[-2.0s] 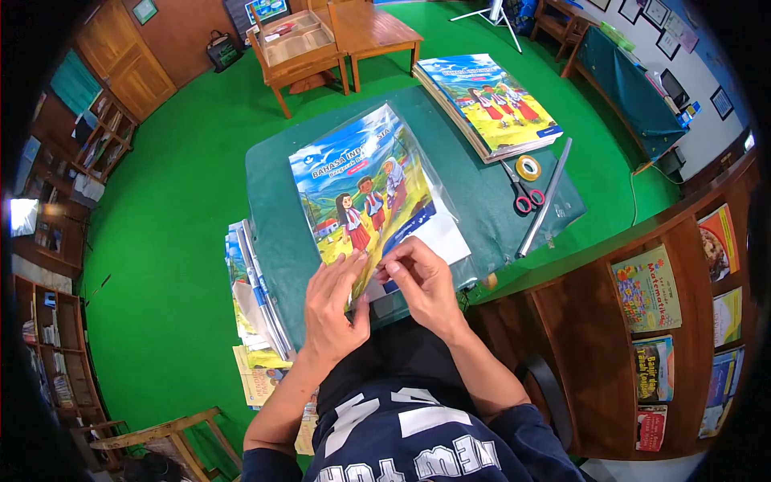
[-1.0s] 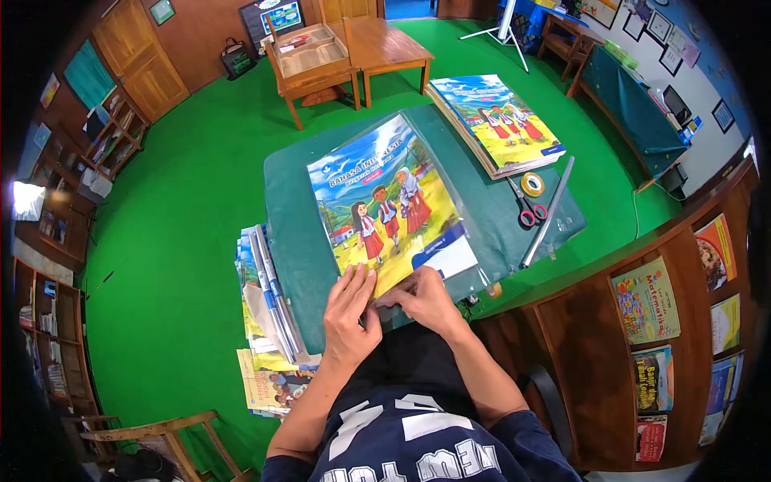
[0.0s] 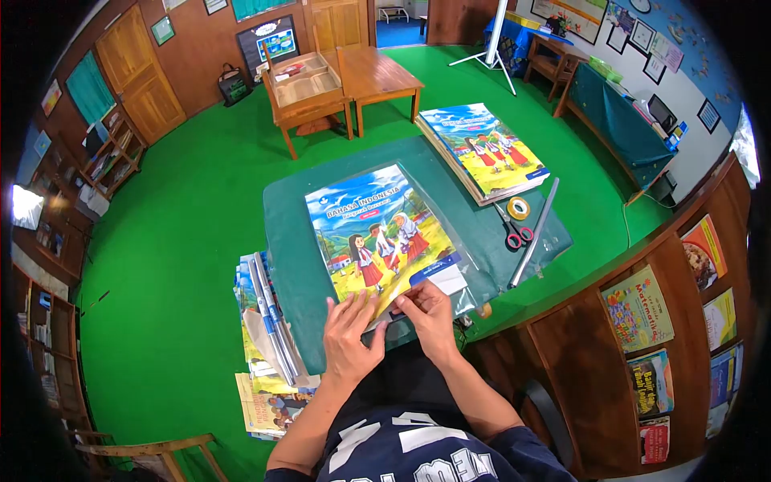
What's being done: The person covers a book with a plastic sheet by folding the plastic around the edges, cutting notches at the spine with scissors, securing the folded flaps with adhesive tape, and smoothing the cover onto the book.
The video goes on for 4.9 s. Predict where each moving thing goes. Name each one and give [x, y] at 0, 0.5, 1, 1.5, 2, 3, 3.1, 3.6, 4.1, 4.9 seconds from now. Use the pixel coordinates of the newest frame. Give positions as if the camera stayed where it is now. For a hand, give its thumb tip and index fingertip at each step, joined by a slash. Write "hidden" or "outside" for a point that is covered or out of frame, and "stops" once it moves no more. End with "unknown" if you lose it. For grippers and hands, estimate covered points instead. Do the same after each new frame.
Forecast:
left hand: [370, 322]/[378, 293] [387, 313]/[400, 284] [386, 313]/[404, 286] [398, 303]/[421, 271] stops
right hand: [398, 298]/[399, 295] [438, 299]/[436, 296] [457, 280]/[453, 280] [472, 266]/[470, 265] [459, 250]/[458, 243] [397, 158]/[398, 154] [396, 158]/[395, 153] [395, 157]/[398, 159] [382, 148]/[395, 157] [390, 170]/[407, 177]

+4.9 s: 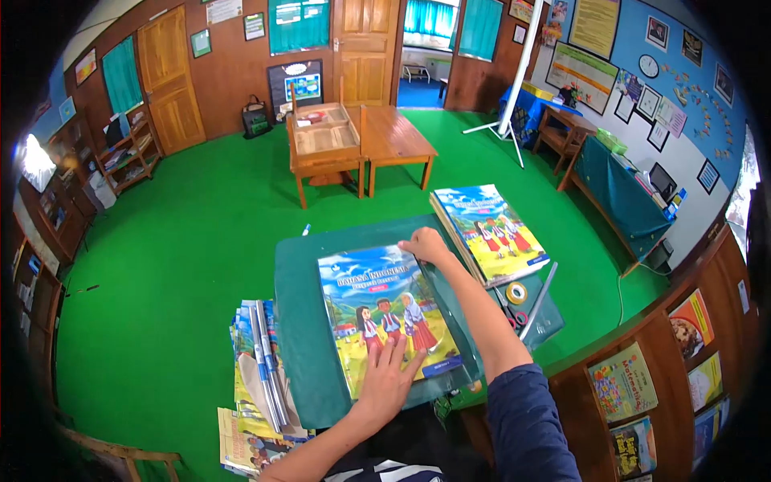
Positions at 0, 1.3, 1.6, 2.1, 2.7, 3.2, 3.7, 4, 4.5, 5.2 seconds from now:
left hand: [400, 375]/[421, 347] [415, 369]/[436, 344] [402, 378]/[420, 355] [387, 389]/[396, 376] [392, 388]/[399, 378] [373, 394]/[381, 381] [375, 390]/[385, 381] [376, 391]/[383, 381] [380, 396]/[385, 382] [362, 417]/[360, 396]
right hand: [401, 245]/[416, 254] [453, 361]/[449, 353] [452, 358]/[451, 356] [456, 351]/[455, 349] [452, 364]/[453, 365] [457, 354]/[457, 354] [456, 348]/[456, 349] [458, 353]/[458, 354] [456, 362]/[455, 361] [463, 368]/[448, 357]

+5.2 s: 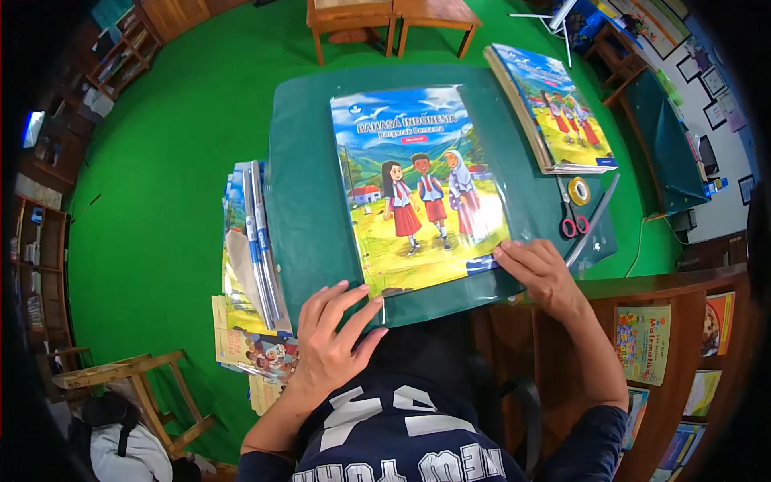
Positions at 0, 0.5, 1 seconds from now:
left hand: [375, 327]/[377, 299] [376, 323]/[375, 303] [365, 321]/[368, 313]

